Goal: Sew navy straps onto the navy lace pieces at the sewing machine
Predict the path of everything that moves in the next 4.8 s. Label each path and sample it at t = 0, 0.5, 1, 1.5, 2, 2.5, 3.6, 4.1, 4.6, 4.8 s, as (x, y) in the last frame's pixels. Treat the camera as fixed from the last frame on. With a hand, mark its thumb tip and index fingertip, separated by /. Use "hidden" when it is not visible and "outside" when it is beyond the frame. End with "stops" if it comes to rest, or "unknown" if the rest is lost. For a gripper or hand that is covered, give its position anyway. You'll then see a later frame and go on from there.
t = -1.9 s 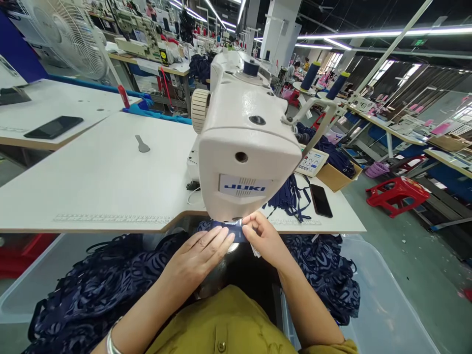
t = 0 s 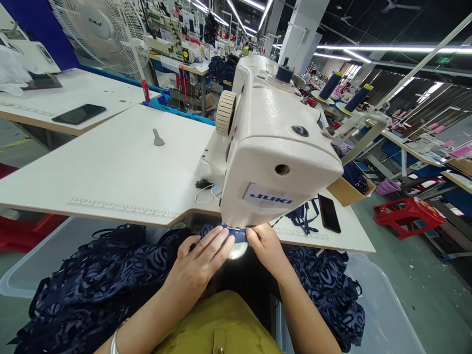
navy lace piece: (233, 236) (236, 236) (231, 295) (260, 276) (245, 306) (264, 275) (229, 279) (235, 281) (241, 279) (233, 290)
left hand: (216, 255)/(236, 240) (217, 256)/(237, 240) (236, 323)/(245, 282) (220, 297)/(215, 289) (224, 305)/(213, 313) (107, 289)/(111, 294) (228, 266)/(229, 267) (226, 276)/(233, 268) (231, 278)/(237, 270) (233, 281)/(231, 283)
right hand: (249, 228)/(248, 241) (253, 226)/(250, 227) (240, 309)/(243, 313) (316, 260)/(310, 265) (292, 281)/(287, 287) (374, 245)/(373, 248) (239, 267)/(231, 260) (246, 269)/(234, 253) (252, 263)/(246, 250) (243, 284)/(234, 274)

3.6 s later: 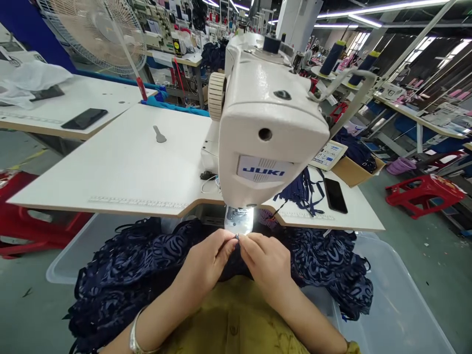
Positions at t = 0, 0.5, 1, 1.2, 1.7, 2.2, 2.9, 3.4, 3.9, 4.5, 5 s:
navy lace piece: (236, 256) (242, 257) (247, 256) (241, 266) (240, 250) (237, 254) (249, 261) (251, 260) (247, 220) (239, 220) (239, 218)
left hand: (234, 244)/(236, 246) (233, 253)/(240, 246) (238, 255)/(243, 249) (240, 257)/(239, 260) (242, 254)/(244, 251) (244, 261)/(246, 260) (244, 266)/(244, 262) (245, 263)/(248, 262) (233, 239)/(247, 226) (244, 236)/(252, 221) (244, 234)/(248, 218)
right hand: (245, 245)/(237, 239) (251, 246)/(239, 233) (256, 241)/(250, 230) (249, 259)/(241, 251) (247, 246)/(243, 246) (244, 257)/(238, 251) (249, 262)/(252, 264) (253, 256)/(253, 258) (246, 221)/(249, 218) (252, 203)/(248, 202) (248, 199)/(243, 201)

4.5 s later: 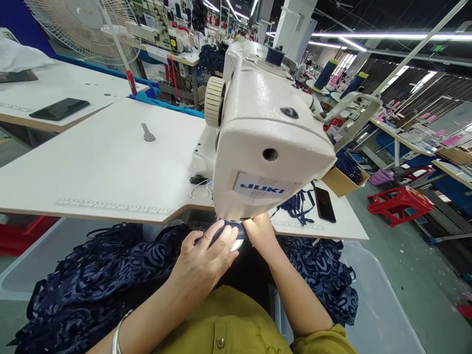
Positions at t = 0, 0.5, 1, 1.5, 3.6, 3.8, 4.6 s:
navy lace piece: (230, 231) (231, 229) (232, 229) (228, 228) hidden (153, 250) (153, 250)
right hand: (245, 212)/(241, 211) (241, 208)/(235, 210) (241, 207)/(234, 204) (238, 206)/(229, 203) (279, 253)/(282, 250) (295, 258)/(295, 259) (323, 272)/(322, 262)

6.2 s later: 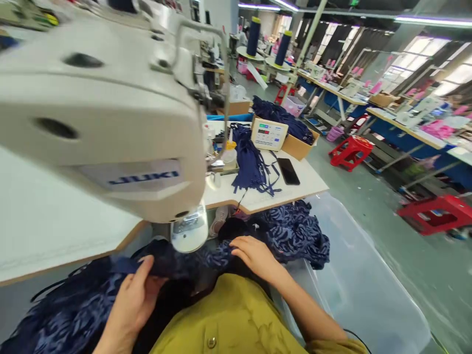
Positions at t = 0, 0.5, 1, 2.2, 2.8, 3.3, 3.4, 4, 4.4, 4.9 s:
navy lace piece: (184, 264) (179, 283) (196, 252) (187, 233) (188, 232) (186, 232) (187, 232) (199, 231) (186, 260) (196, 257)
left hand: (159, 254)/(166, 262) (179, 278)/(168, 317) (184, 249)/(172, 231) (190, 250)/(191, 232) (191, 251)/(189, 232) (188, 254)/(183, 233) (187, 255)/(183, 234) (193, 253)/(192, 234) (127, 264)/(134, 246) (183, 262)/(193, 238)
right hand: (232, 253)/(227, 247) (190, 296)/(195, 292) (208, 242)/(208, 234) (201, 216)/(195, 224) (201, 215)/(196, 225) (200, 217)/(195, 227) (200, 218)/(196, 228) (222, 225)/(221, 226) (192, 235)/(197, 240) (204, 215)/(204, 215)

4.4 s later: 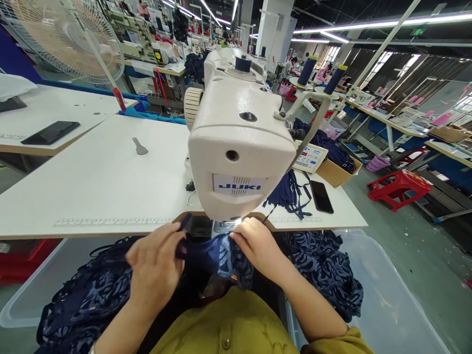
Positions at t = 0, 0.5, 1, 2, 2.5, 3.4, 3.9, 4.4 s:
navy lace piece: (225, 258) (233, 258) (232, 258) (218, 261) (225, 259) (199, 284) (218, 278) (237, 271)
left hand: (181, 246)/(191, 232) (222, 259)/(235, 240) (221, 254)/(233, 235) unknown
right hand: (234, 236)/(235, 242) (243, 221)/(243, 221) (242, 218)/(242, 219) (238, 222)/(237, 219) (238, 223)/(249, 239) (217, 274)/(211, 272) (285, 194)/(280, 196) (301, 185)/(301, 190)

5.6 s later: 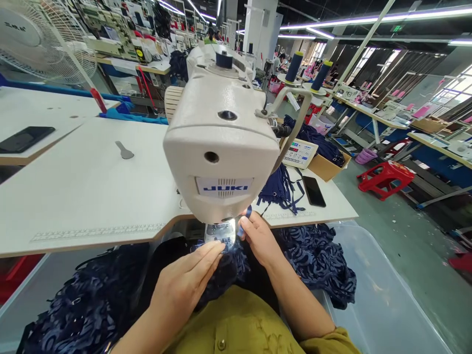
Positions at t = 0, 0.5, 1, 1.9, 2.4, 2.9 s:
navy lace piece: (227, 265) (224, 247) (218, 241) (223, 238) (223, 236) (221, 234)
navy strap: (247, 216) (239, 222) (239, 223) (236, 224) (233, 226) (228, 227)
left hand: (216, 263)/(223, 247) (215, 262)/(229, 249) (225, 261)/(233, 245) (223, 261)/(233, 248) (224, 258)/(236, 244) (232, 250)/(234, 235)
right hand: (243, 218)/(237, 218) (233, 225)/(240, 231) (233, 224)/(242, 234) (233, 223)/(241, 232) (235, 221)/(237, 227) (229, 215)/(219, 213)

